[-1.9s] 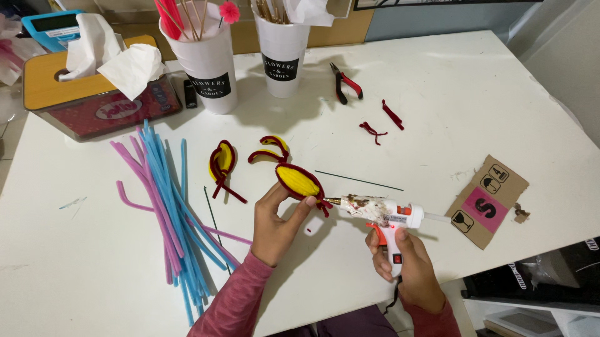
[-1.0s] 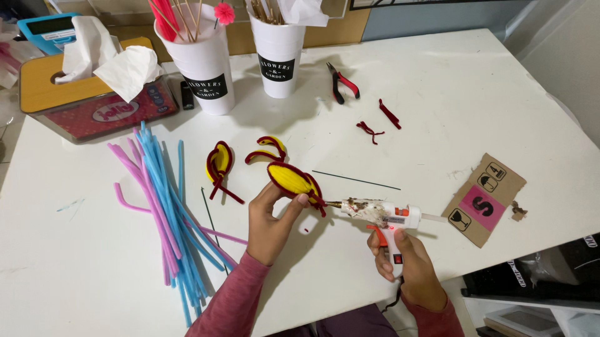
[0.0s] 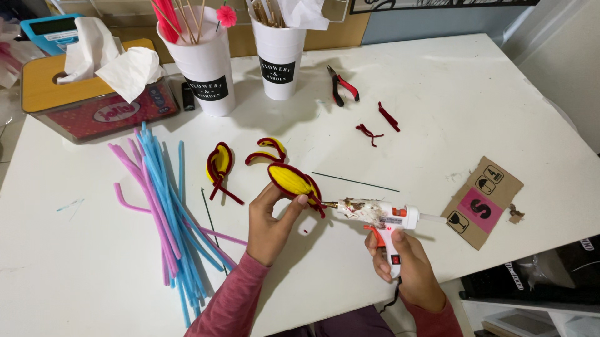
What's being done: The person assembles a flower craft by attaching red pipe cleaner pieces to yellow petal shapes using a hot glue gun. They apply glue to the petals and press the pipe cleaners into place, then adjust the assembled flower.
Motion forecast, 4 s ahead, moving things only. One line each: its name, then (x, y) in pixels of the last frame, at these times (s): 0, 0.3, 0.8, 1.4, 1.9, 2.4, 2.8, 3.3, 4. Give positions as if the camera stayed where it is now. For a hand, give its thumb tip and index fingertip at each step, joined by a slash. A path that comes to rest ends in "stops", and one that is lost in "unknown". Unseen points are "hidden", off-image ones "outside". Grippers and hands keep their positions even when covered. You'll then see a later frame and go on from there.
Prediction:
white hot glue gun: (382, 217) (420, 220) (503, 197) (502, 205) stops
yellow petal with red trim: (290, 180) (285, 176) (267, 168) (253, 165) (258, 163) (268, 169) (274, 174) (277, 179) (277, 173)
yellow petal with red trim: (313, 189) (313, 189) (313, 189) (305, 190) (319, 160) (329, 167) (327, 172) (321, 174) (316, 173)
left hand: (305, 195)/(307, 198) (301, 193)/(302, 194) (285, 183)/(285, 183) (272, 178)/(271, 171) (275, 181)/(275, 176) (283, 186)/(273, 179) (285, 184)/(276, 183) (287, 187)/(279, 187) (287, 185)/(280, 188)
right hand: (397, 229)/(371, 250) (432, 233)/(389, 240) (516, 198)/(515, 222) (315, 207)/(328, 204) (325, 181)/(323, 176) (308, 187)/(316, 172) (308, 186)/(317, 176) (305, 187)/(313, 176) (298, 188)/(305, 177)

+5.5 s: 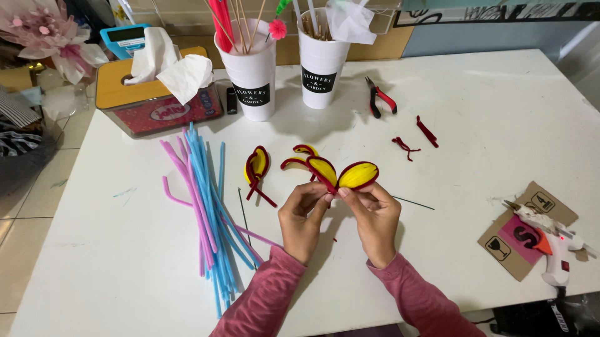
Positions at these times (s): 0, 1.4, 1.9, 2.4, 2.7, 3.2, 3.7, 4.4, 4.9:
yellow petal with red trim: (322, 170) (318, 168) (317, 171) (305, 171) (295, 167) (306, 169) (319, 168) (324, 173) (328, 179)
yellow petal with red trim: (358, 175) (353, 178) (352, 176) (344, 169) (330, 160) (349, 172) (351, 180) (357, 182) (359, 179)
left hand: (330, 196)/(325, 185) (329, 193)/(323, 187) (332, 196)/(324, 189) (324, 193)/(317, 188) (320, 190)/(312, 182) (327, 193)/(321, 179) (324, 192)/(320, 182) (332, 195)/(327, 192) (332, 195)/(330, 193)
right hand: (340, 190)/(344, 189) (333, 194)/(337, 188) (335, 193)/(338, 188) (322, 205)/(312, 203) (323, 202)/(310, 209) (326, 203)/(325, 205) (329, 209)/(337, 175) (341, 193)/(339, 188) (345, 191)/(344, 185)

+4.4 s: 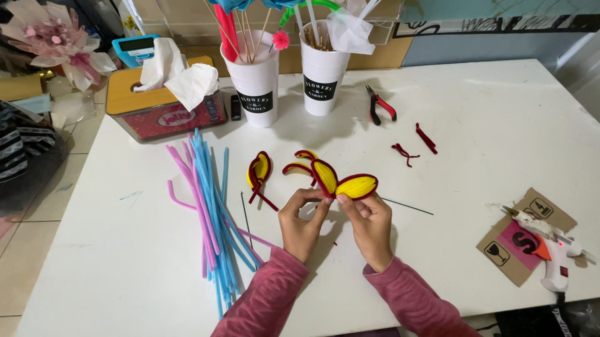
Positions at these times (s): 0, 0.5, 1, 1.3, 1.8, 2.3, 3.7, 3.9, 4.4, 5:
yellow petal with red trim: (324, 177) (329, 183) (321, 187) (321, 186) (325, 182) (323, 177) (305, 175) (303, 176) (309, 179) (304, 176)
yellow petal with red trim: (357, 186) (359, 184) (357, 186) (356, 185) (358, 180) (355, 181) (341, 170) (342, 172) (346, 173) (345, 180)
thin twisted red pipe cleaner piece: (405, 154) (405, 154) (405, 154) (405, 154) (405, 154) (405, 154) (400, 151) (397, 154) (377, 158) (356, 175)
left hand: (332, 198)/(328, 195) (332, 199)/(330, 197) (330, 198)/(326, 197) (333, 199)/(329, 199) (336, 198)/(333, 194) (336, 196)/(332, 193) (327, 190)/(324, 183) (326, 190)/(323, 181) (332, 194)/(327, 185) (326, 193)/(321, 179)
right hand: (341, 197)/(339, 192) (345, 196)/(344, 189) (342, 196)/(342, 190) (341, 194)/(343, 189) (341, 191)/(346, 181) (337, 191)/(341, 181) (406, 160)/(407, 157) (402, 162)/(405, 160) (382, 166)/(381, 156) (342, 195)/(337, 189)

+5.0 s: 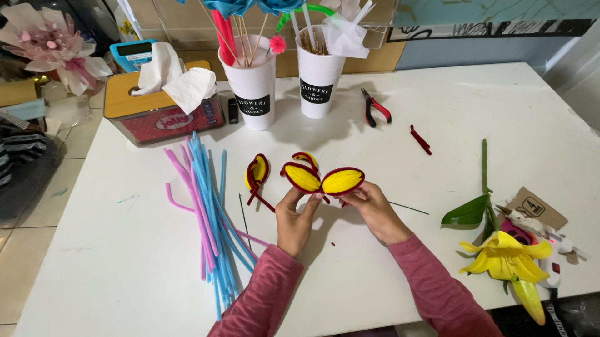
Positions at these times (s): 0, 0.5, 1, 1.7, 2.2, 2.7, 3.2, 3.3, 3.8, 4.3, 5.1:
yellow petal with red trim: (302, 177) (293, 171) (305, 178) (313, 181) (313, 184) (303, 175) (312, 181) (313, 181) (311, 181) (314, 187) (318, 187)
yellow petal with red trim: (342, 181) (330, 167) (342, 174) (351, 177) (350, 179) (340, 176) (347, 177) (348, 178) (347, 177) (347, 175) (355, 183)
thin twisted red pipe cleaner piece: (353, 176) (335, 190) (342, 197) (343, 195) (343, 197) (350, 202) (338, 198) (338, 198) (334, 197) (341, 184) (343, 185)
left hand: (323, 194)/(319, 180) (316, 189)/(315, 182) (328, 197)/(324, 188) (335, 202)/(333, 195) (335, 201)/(333, 194) (321, 193)/(324, 192) (332, 199)/(329, 195) (332, 199)/(329, 195) (330, 200)/(328, 193) (329, 201)/(327, 189) (331, 205)/(334, 194)
right hand: (339, 196)/(334, 190) (336, 198)/(331, 192) (332, 203)/(335, 196) (336, 200)/(342, 197) (337, 201)/(341, 194) (334, 204)/(333, 201) (333, 212)/(336, 203) (335, 212)/(337, 206) (332, 209)/(330, 210) (336, 199)/(337, 201) (336, 203)/(337, 208)

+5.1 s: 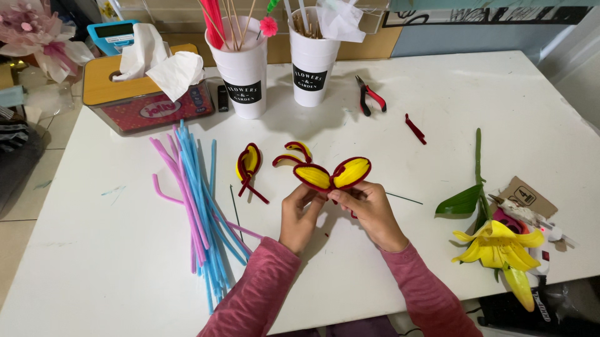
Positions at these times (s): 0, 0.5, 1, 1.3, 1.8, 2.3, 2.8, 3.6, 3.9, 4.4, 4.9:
yellow petal with red trim: (312, 176) (317, 175) (320, 165) (320, 166) (323, 167) (324, 165) (310, 158) (313, 157) (309, 157) (315, 157) (324, 159)
yellow petal with red trim: (351, 172) (353, 174) (354, 180) (356, 182) (358, 185) (354, 187) (340, 175) (338, 174) (335, 173) (342, 175) (344, 179)
thin twisted red pipe cleaner piece: (338, 174) (343, 175) (340, 181) hidden hidden hidden (361, 208) (335, 193) (350, 183) (375, 162) (375, 162)
left hand: (325, 194)/(328, 184) (329, 193)/(331, 183) (327, 190)/(333, 184) (330, 190)/(334, 183) (333, 192)/(337, 186) (327, 189)/(331, 182) (314, 182)/(320, 179) (316, 181)/(318, 177) (313, 181)/(316, 177) (319, 183)/(322, 179) (323, 186)/(327, 182)
right hand: (330, 193)/(331, 198) (331, 192)/(336, 201) (330, 195)/(335, 198) (329, 198)/(339, 196) (332, 202)/(345, 199) (326, 200)/(340, 200) (345, 192)/(337, 189) (346, 192)/(345, 181) (350, 183)/(348, 172) (401, 166)/(400, 151) (346, 180)/(344, 178)

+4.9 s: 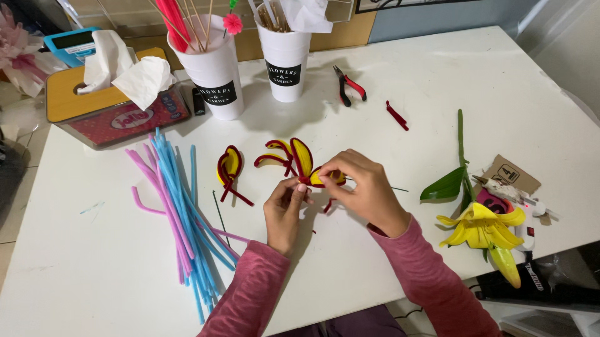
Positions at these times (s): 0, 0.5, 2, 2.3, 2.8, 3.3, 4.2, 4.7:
yellow petal with red trim: (301, 157) (299, 156) (293, 178) (291, 177) (287, 190) (286, 182) stops
right hand: (322, 178)/(320, 176) (323, 185)/(317, 152) (318, 182)/(318, 173) (315, 182)/(318, 175) (312, 185)/(315, 177) (312, 182)/(312, 178) stops

